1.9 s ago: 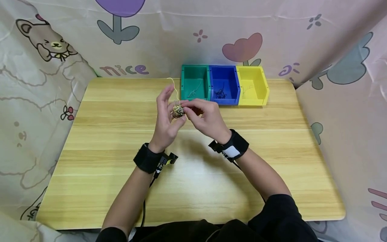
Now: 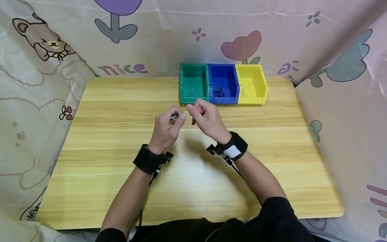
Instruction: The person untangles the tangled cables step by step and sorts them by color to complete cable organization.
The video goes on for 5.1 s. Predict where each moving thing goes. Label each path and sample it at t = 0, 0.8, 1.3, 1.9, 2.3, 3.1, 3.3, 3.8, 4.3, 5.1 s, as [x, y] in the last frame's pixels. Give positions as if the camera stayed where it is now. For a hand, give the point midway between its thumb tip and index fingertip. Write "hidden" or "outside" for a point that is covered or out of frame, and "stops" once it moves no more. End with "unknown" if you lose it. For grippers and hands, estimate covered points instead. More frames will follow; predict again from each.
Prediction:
tangled cable bundle: [174, 119] [170, 112] [144, 110] [110, 107] [116, 109] [118, 113] [119, 111] [131, 111] [149, 108] [162, 107]
white cable: hidden hidden [175, 118] [225, 93] [201, 81] [188, 91] [187, 91] [188, 88] [190, 84] [190, 84]
yellow cable: hidden hidden hidden hidden hidden hidden hidden hidden [159, 119] [172, 123]
right hand: [196, 111] [180, 127] [203, 128] [250, 111] [224, 86] [192, 88] [189, 92] [186, 86] [172, 100] [167, 110]

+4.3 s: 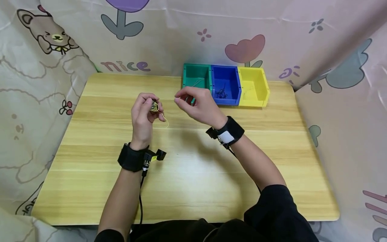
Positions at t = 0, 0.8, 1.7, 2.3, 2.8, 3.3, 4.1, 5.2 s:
tangled cable bundle: [155, 106] [167, 107] [173, 111] [164, 112] [154, 111] [144, 110] [156, 114] [158, 114]
yellow cable: [164, 118] [178, 123] [182, 119] [185, 116] [192, 110] [200, 103] [210, 101] [262, 74]
left hand: [154, 98] [168, 100] [184, 110] [177, 109] [172, 108] [140, 103] [151, 107] [154, 108]
right hand: [177, 99] [172, 109] [188, 111] [189, 101] [173, 118] [199, 111] [207, 106] [260, 75]

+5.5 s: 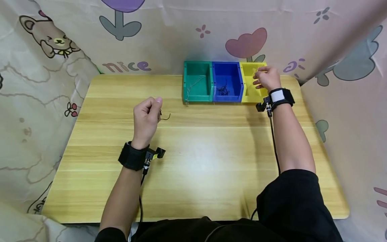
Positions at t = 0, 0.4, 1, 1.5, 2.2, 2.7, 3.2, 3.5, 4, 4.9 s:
tangled cable bundle: [161, 116] [163, 113] [168, 110] [171, 108] [176, 110] [174, 116] [173, 120] stops
white cable: hidden hidden [168, 110] [172, 108] [178, 109] [192, 99] [207, 92] [209, 82] [203, 75] [202, 81]
left hand: [158, 108] [161, 107] [168, 105] [178, 103] [186, 109] [176, 112] [165, 114] stops
right hand: [260, 69] [258, 69] [230, 72] [200, 92] [184, 110] [198, 99] [213, 89] [215, 79] [207, 74] [190, 77]

